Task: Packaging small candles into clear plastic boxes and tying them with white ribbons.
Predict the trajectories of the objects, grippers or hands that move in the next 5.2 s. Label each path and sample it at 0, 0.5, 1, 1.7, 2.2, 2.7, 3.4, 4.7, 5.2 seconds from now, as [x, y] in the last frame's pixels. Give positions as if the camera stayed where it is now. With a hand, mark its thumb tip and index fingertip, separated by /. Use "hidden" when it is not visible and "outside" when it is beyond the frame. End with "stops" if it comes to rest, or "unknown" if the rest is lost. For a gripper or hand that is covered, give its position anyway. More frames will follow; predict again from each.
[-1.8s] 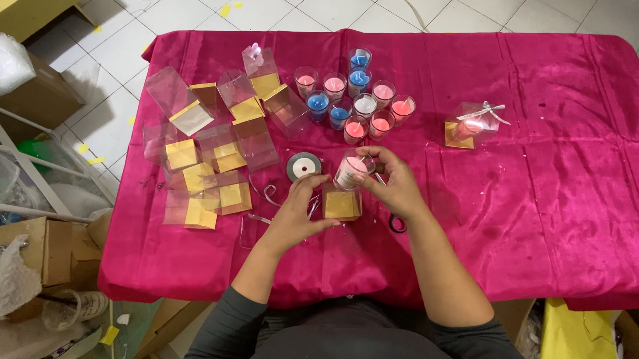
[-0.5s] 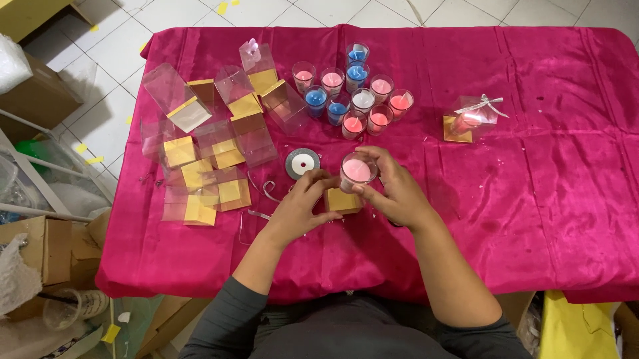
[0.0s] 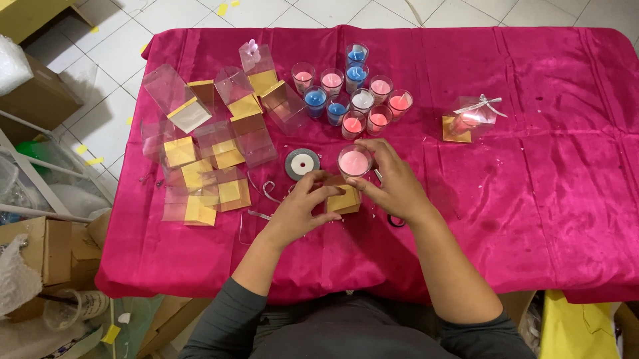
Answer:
pink candle in a glass: [353, 165] [349, 183] [347, 180] [345, 187] [343, 194] [341, 192] [345, 196] [340, 181] [343, 178]
left hand: [341, 220]/[341, 192] [338, 216]/[333, 193] [340, 215]/[330, 195] [342, 215]/[330, 197] [341, 214]/[331, 195] [342, 216]/[332, 194] [341, 219]/[335, 192] [328, 195]/[332, 149] [330, 193]/[331, 148]
right hand: [350, 182]/[356, 144] [352, 203]/[342, 160] [359, 197]/[337, 170] [357, 201]/[337, 183] [358, 205]/[344, 190] [358, 212]/[353, 205] [346, 192]/[347, 192] [350, 169]/[337, 181] [353, 164]/[338, 177]

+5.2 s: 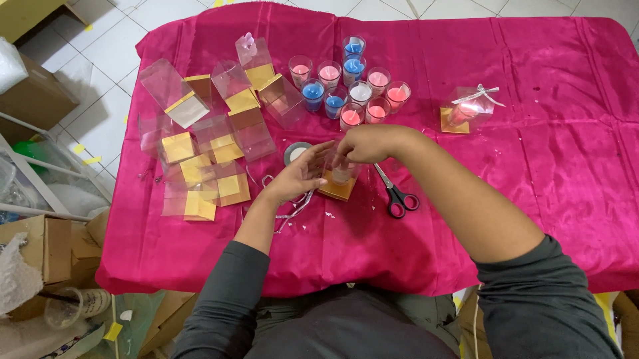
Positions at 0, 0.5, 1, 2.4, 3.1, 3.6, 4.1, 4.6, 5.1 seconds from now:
pink candle in a glass: [341, 171] [348, 180] [356, 184] [350, 193] stops
clear plastic box with gold base: [338, 178] [346, 186] [352, 190] [347, 197] stops
left hand: [329, 186]/[330, 140] [341, 206]/[337, 152] [358, 214]/[340, 156] [355, 224]/[338, 179] [354, 222]/[336, 179] [360, 221]/[331, 186] [350, 212]/[356, 188] [351, 209]/[338, 172] [361, 208]/[364, 186]
right hand: [351, 156]/[337, 170] [368, 171]/[345, 181] [388, 178]/[370, 194] [374, 205]/[366, 212] [365, 215]/[355, 213] [373, 197]/[366, 191] [378, 196]/[367, 197] [376, 202]/[372, 195] [362, 200]/[361, 194]

